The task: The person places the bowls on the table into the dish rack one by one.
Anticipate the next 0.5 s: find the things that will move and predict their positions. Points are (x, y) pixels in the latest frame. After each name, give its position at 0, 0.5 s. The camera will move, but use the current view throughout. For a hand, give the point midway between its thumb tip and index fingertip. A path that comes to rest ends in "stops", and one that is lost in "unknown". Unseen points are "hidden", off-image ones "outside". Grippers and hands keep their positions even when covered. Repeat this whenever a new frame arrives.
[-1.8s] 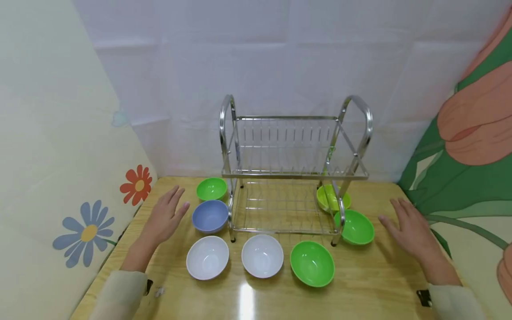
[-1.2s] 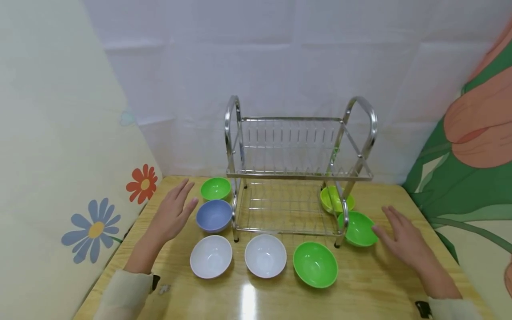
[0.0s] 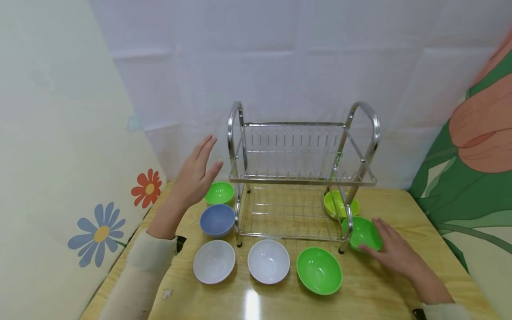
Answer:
left hand: (221, 148) (233, 122)

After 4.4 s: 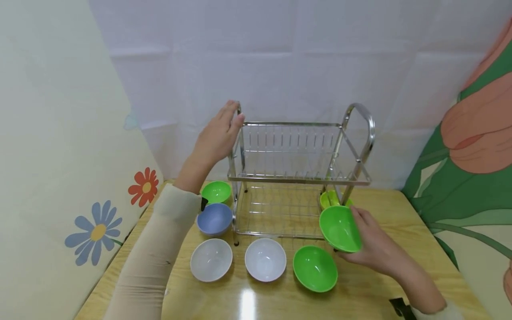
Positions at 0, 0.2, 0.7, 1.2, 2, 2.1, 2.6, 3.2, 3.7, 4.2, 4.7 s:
green plastic bowl: (341, 228) (335, 229) (322, 226) (313, 226) (301, 227) (300, 227) (294, 230) (289, 234) (287, 233) (282, 227) (288, 227)
left hand: (242, 106) (237, 107) (243, 137) (267, 183) (286, 225) (286, 227) (288, 232) (289, 235) (287, 234) (279, 228) (288, 228)
right hand: (346, 231) (341, 230) (329, 229) (319, 228) (307, 230) (305, 231) (300, 234) (295, 237) (297, 235) (316, 210) (308, 208)

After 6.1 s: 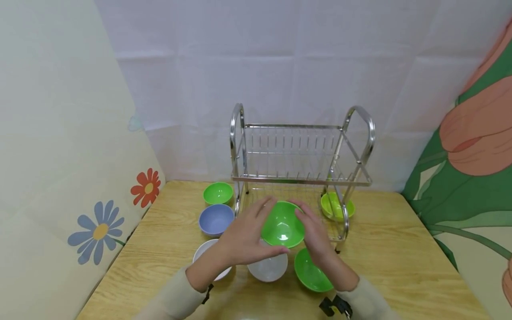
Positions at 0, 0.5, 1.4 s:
green plastic bowl: (282, 225) (279, 223) (274, 214)
left hand: (285, 225) (273, 214) (255, 127)
right hand: (295, 206) (289, 203) (280, 194)

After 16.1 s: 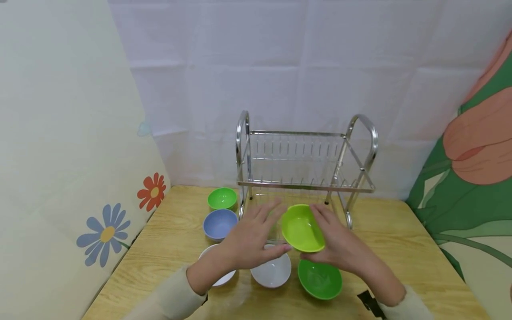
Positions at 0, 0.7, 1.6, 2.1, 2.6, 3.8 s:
yellow-green plastic bowl: (304, 228) (293, 232) (288, 229) (287, 225) (293, 226) (296, 225)
right hand: (309, 233) (298, 236) (298, 233) (313, 212) (311, 207) (309, 207)

